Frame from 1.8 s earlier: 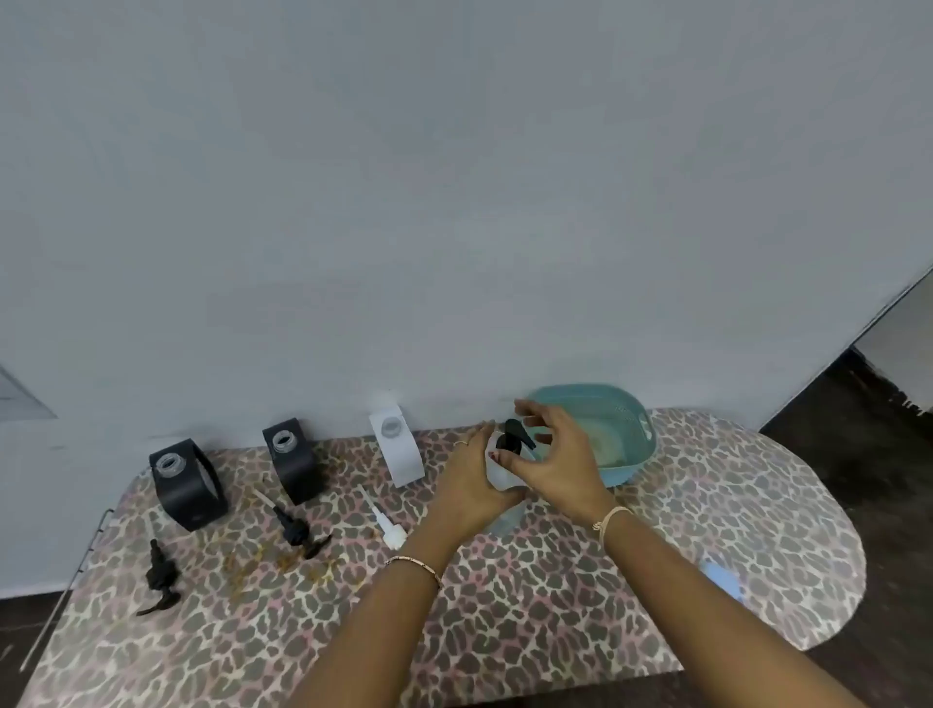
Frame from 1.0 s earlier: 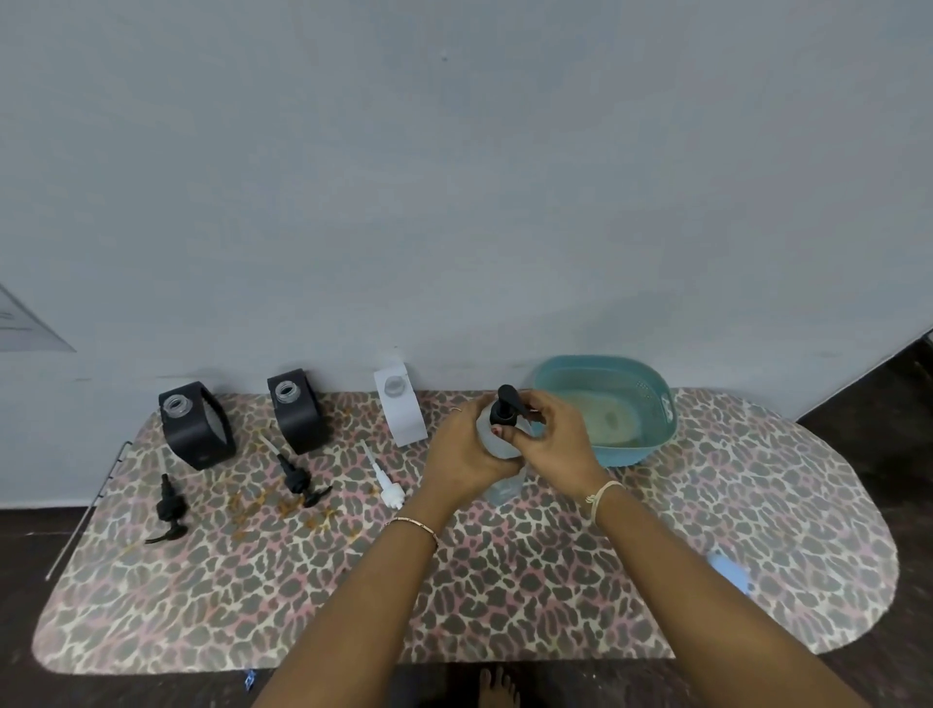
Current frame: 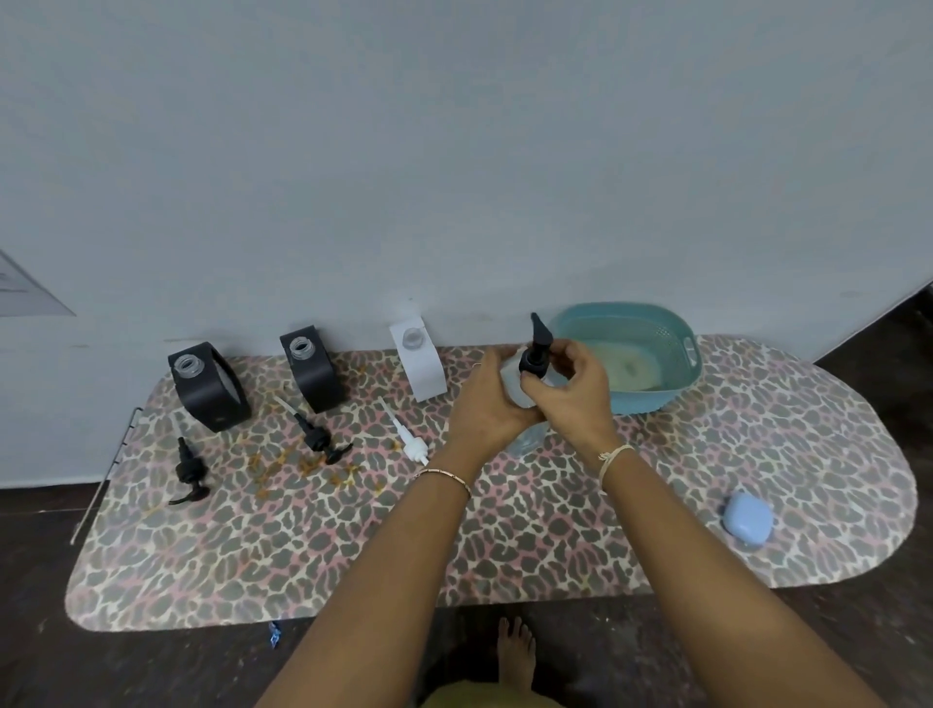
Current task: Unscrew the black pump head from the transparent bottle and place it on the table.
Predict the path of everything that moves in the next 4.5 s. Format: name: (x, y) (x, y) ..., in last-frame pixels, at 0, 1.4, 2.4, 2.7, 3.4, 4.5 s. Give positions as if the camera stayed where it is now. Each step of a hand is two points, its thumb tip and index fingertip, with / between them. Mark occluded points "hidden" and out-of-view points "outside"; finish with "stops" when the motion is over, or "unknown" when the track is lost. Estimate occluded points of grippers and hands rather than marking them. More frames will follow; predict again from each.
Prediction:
black pump head with long tube: (536, 353) (538, 353) (626, 272) (727, 236) (696, 378) (626, 445)
right hand: (520, 374)/(536, 350) (512, 366)/(544, 349) (599, 273)/(602, 276) (708, 223)/(698, 234) (689, 355)/(684, 357) (603, 444)/(625, 445)

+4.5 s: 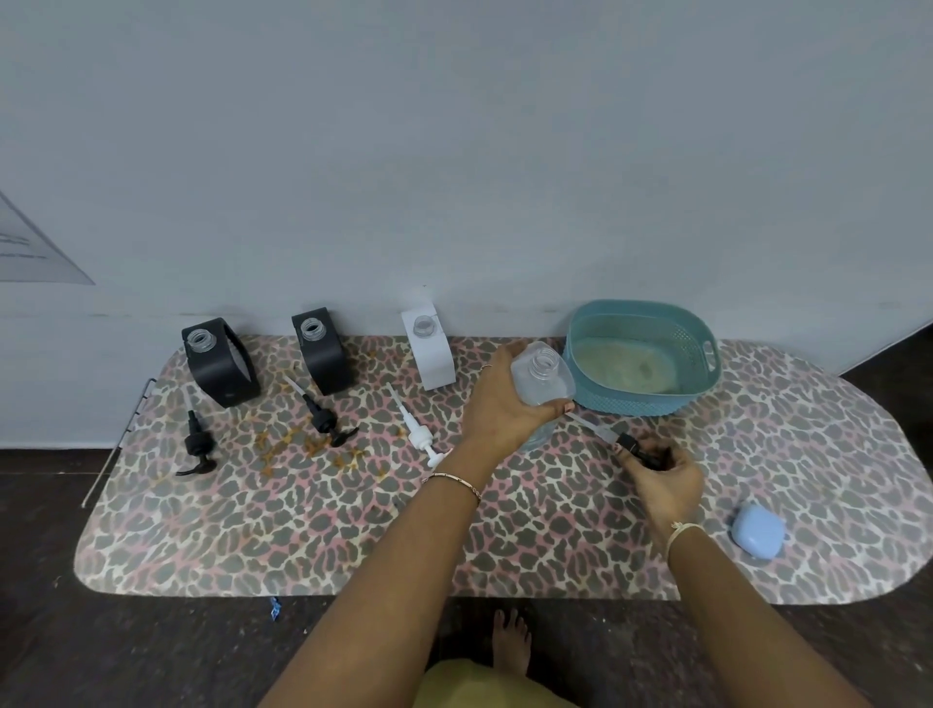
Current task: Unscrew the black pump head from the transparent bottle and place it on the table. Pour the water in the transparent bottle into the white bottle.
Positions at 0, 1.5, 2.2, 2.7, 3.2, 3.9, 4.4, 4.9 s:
black pump head with long tube: (636, 448) (618, 447) stops
right hand: (612, 445)/(635, 448) (605, 454)/(621, 444) (690, 332)/(722, 323) unknown

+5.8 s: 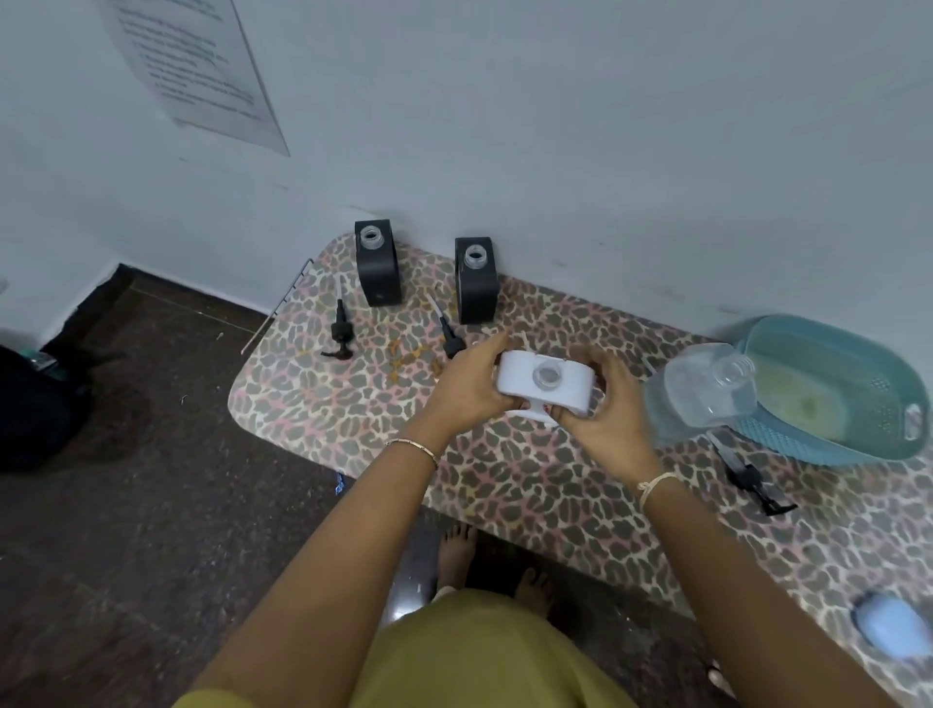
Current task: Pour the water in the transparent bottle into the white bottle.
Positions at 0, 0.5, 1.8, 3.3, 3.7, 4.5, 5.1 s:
transparent bottle: (697, 394) (697, 394) (756, 438) (772, 477) (777, 479) (785, 486) (785, 486)
white square bottle: (545, 384) (542, 437) (639, 426) (653, 415) stops
left hand: (528, 403)/(516, 359) (537, 463)/(516, 422) (647, 453)/(618, 411) (650, 452)/(647, 391) stops
right hand: (544, 407)/(572, 354) (656, 447)/(712, 457) (724, 450)/(784, 422) (752, 488)/(776, 432) (753, 484)/(773, 428) (767, 490)/(775, 428) (763, 487)/(771, 425)

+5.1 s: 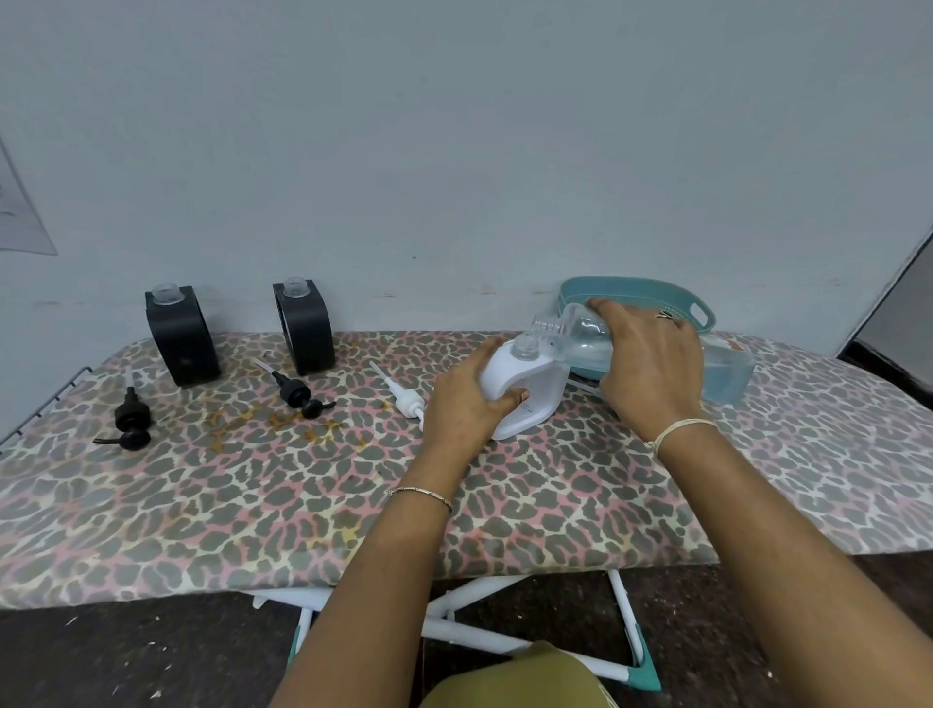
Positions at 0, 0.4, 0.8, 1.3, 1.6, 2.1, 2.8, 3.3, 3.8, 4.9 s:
left hand: (526, 390)/(498, 333) (527, 391)/(499, 333) (523, 409)/(497, 334) (514, 428)/(495, 335) stops

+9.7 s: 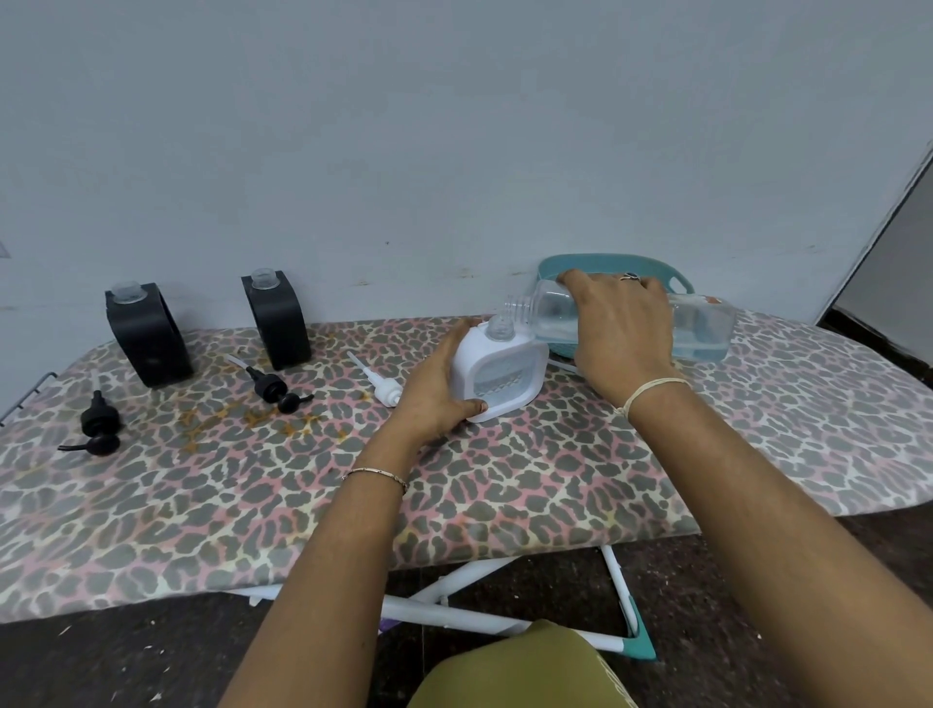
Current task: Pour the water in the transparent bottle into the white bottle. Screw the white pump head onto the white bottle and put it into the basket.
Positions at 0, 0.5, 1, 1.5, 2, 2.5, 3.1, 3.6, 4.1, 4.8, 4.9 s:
transparent bottle: (622, 321) (623, 320) (618, 332) (590, 326) (597, 342) (611, 346) stops
white pump head: (385, 390) (385, 390) (385, 390) (385, 390) (385, 390) (385, 390) (390, 410) (392, 407) (394, 344) (461, 228) (468, 241)
left hand: (488, 407)/(466, 318) (487, 406)/(465, 318) (486, 405)/(464, 317) (485, 404)/(466, 318) (472, 405)/(479, 321) (466, 403)/(455, 307) (399, 424)/(379, 371) (363, 408)/(399, 364) (390, 355)/(394, 319) (466, 239)/(463, 233) (474, 252)/(469, 242)
right hand: (608, 318)/(573, 277) (607, 317)/(573, 278) (603, 333)/(575, 281) (562, 327)/(588, 274) (570, 334)/(607, 291) (578, 335)/(635, 301) (549, 381)/(640, 317) (460, 390)/(551, 323) (453, 391)/(532, 329) stops

